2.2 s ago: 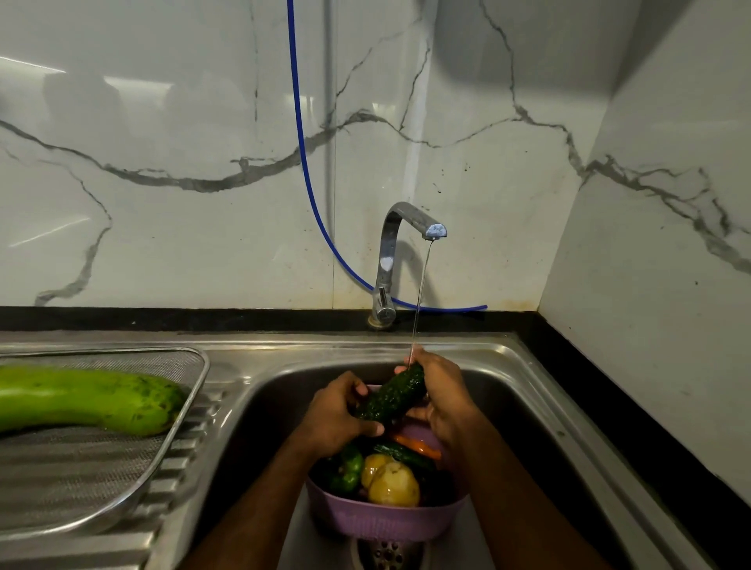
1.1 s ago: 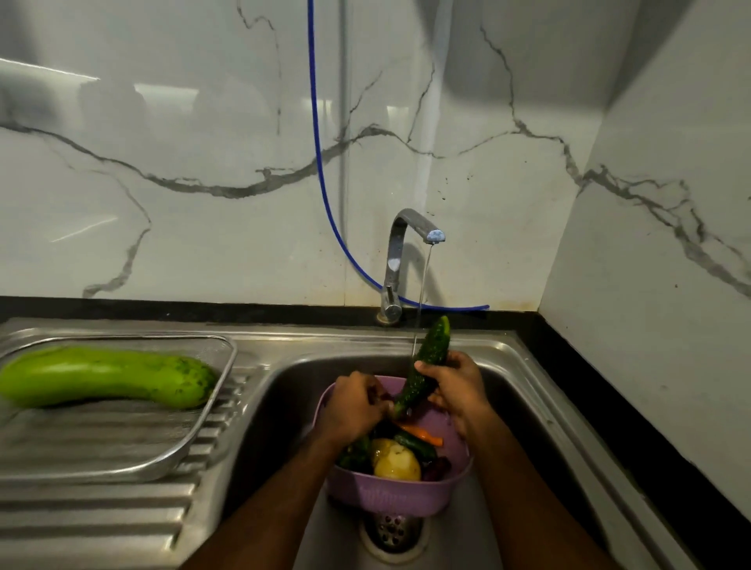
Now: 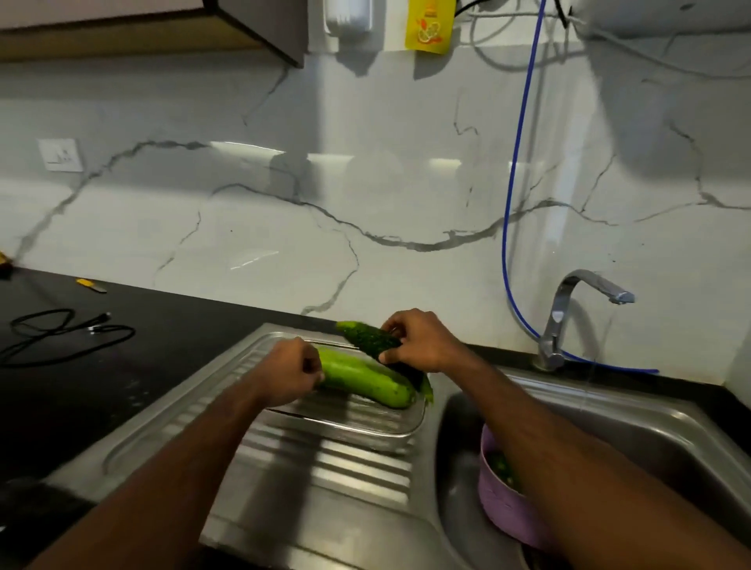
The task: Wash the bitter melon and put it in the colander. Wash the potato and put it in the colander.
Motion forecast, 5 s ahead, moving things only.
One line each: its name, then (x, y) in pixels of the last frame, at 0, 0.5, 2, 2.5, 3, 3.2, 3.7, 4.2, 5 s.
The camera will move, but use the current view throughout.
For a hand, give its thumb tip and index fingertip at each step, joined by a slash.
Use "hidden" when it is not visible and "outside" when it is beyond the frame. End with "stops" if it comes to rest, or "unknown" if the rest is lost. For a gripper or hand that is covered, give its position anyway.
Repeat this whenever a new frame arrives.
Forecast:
dark green bitter melon: (385, 350) (324, 398) (343, 406) stops
yellow potato: (524, 484) (524, 484) (558, 505) (563, 436) (558, 421) (562, 421) (569, 418) (574, 414) (566, 404)
left hand: (318, 378)/(312, 382) (287, 395)/(277, 396) (532, 442)/(533, 447) (553, 428)/(561, 432) (562, 424)/(563, 417) (568, 426)/(561, 411) (570, 422)/(563, 421) (577, 421)/(571, 401) (564, 401)/(561, 392)
right hand: (380, 360)/(383, 332) (327, 403)/(333, 381) (552, 510)/(548, 487) (560, 411)/(557, 425) (567, 410)/(558, 410) (564, 409)/(560, 411) (571, 402)/(571, 398) (583, 388)/(572, 391) (572, 394)/(570, 384)

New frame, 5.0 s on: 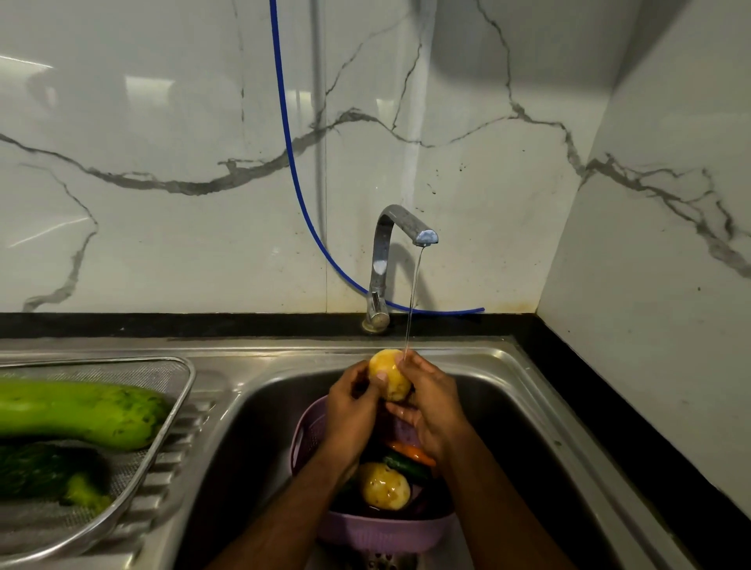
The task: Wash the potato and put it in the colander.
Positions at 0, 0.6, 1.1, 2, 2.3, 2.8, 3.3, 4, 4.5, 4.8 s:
yellow potato: (390, 374) (403, 366) (397, 364) (395, 369) (397, 365) (396, 362) (390, 364) (396, 369) (389, 358) (382, 367)
left hand: (384, 373)/(383, 361) (383, 361)/(400, 359) (395, 365)/(397, 353) (388, 365)/(396, 367) (404, 379)/(382, 361) (388, 369)/(382, 355) (393, 369)/(381, 344) (404, 389)/(397, 353) (385, 364)/(400, 367) (387, 362)/(385, 362)
right hand: (396, 361)/(395, 347) (386, 357)/(392, 349) (398, 348)/(393, 344) (407, 355)/(394, 342) (412, 352)/(405, 341) (395, 356)/(400, 347) (405, 356)/(394, 354) (394, 349)/(389, 341) (410, 347)/(396, 349) (394, 354)/(393, 351)

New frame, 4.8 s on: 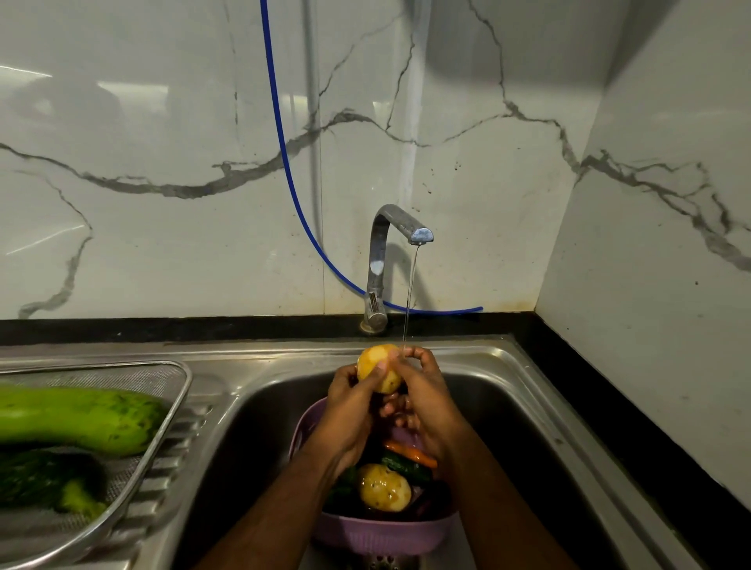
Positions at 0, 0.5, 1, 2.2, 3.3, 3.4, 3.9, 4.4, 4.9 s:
yellow potato: (380, 368) (392, 370) (403, 373) (391, 374) (395, 364) (395, 364) (395, 366) (386, 370) (398, 377)
left hand: (385, 362)/(384, 363) (392, 371)/(384, 359) (409, 380)/(397, 356) (393, 379)/(390, 353) (396, 370)/(387, 346) (395, 371)/(382, 347) (390, 373)/(388, 351) (389, 377)/(381, 351) (398, 380)/(395, 360)
right hand: (392, 355)/(391, 352) (409, 351)/(395, 351) (423, 345)/(412, 354) (386, 350)/(389, 360) (405, 343)/(401, 357) (406, 344)/(400, 360) (379, 350)/(390, 353) (394, 355)/(389, 355) (402, 343)/(402, 353)

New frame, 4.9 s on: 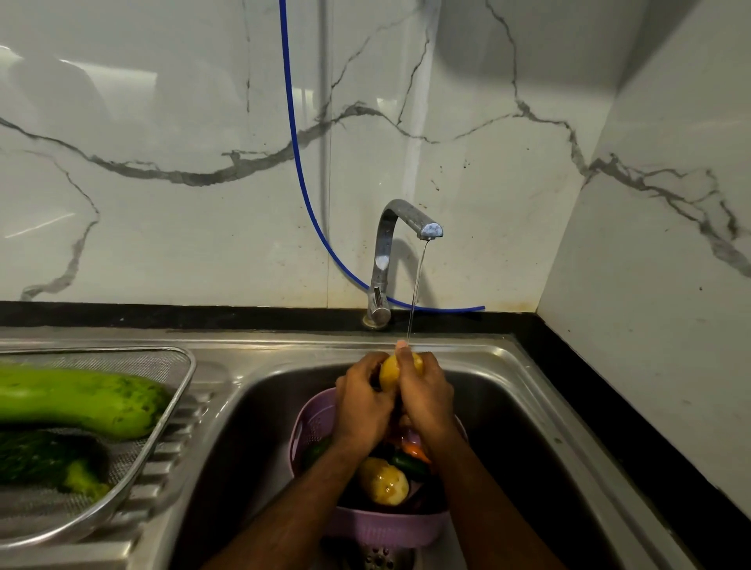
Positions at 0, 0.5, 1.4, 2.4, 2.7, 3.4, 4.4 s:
yellow potato: (399, 371) (403, 355) (402, 364) (396, 362) (392, 368) (392, 366) (395, 362)
left hand: (399, 375)/(397, 354) (382, 356)/(392, 357) (405, 371)/(403, 342) (408, 382)/(390, 344) (397, 389)/(386, 343) (393, 386)/(380, 339) (399, 374)/(387, 349)
right hand: (405, 339)/(403, 349) (398, 347)/(408, 334) (410, 339)/(395, 344) (410, 339)/(402, 342) (398, 345)/(392, 346) (416, 353)/(403, 360) (406, 343)/(396, 367)

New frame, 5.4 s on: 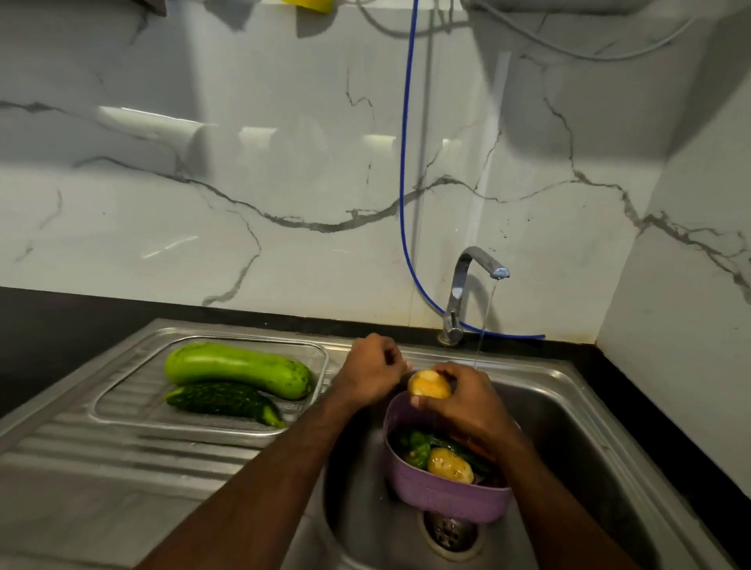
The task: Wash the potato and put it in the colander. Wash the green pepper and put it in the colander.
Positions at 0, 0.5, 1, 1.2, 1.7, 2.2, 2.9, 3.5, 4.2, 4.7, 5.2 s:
yellow potato: (429, 385) (331, 358) (272, 408) (273, 410) (270, 416) stops
green bell pepper: (414, 448) (414, 448) (414, 448) (414, 448) (414, 448) (413, 445) (432, 426) (459, 389) (460, 387) (467, 383) (468, 378)
left hand: (411, 361)/(404, 368) (276, 363)/(265, 372) (243, 390)/(224, 400) (255, 384)/(241, 394) (389, 348)/(381, 358) (413, 392)/(411, 402) (414, 395)/(417, 400) (445, 377)/(453, 374) (444, 378)/(456, 373) (461, 381)/(454, 362) (472, 382)/(462, 362)
right hand: (410, 401)/(429, 370) (310, 378)/(335, 340) (257, 425)/(274, 389) (260, 417)/(280, 380) (407, 381)/(393, 378) (415, 461)/(403, 429) (422, 438)/(422, 412) (458, 386)/(452, 378) (457, 379)/(454, 373) (476, 366)/(463, 369) (462, 364)/(466, 358)

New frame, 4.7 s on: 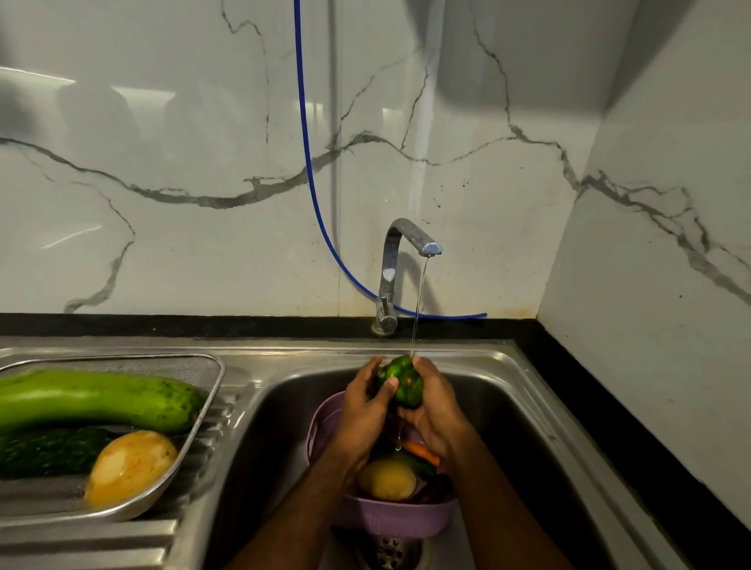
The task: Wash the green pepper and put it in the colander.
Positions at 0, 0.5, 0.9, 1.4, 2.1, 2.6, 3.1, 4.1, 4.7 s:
green bell pepper: (402, 382) (403, 376) (405, 381) (405, 377) (401, 373) (399, 369) (401, 371) (391, 377) (385, 378)
left hand: (396, 379)/(388, 356) (409, 379)/(398, 356) (417, 400)/(403, 356) (415, 399)/(403, 350) (386, 374)/(398, 362) (400, 363)/(407, 362) (404, 372)/(401, 352) (365, 361)/(403, 388) (382, 367)/(383, 354)
right hand: (414, 359)/(400, 363) (398, 359)/(402, 350) (411, 358)/(408, 353) (402, 345)/(412, 352) (412, 347)/(401, 333) (410, 346)/(406, 336) (416, 339)/(406, 349) (387, 361)/(400, 334) (398, 343)/(390, 344)

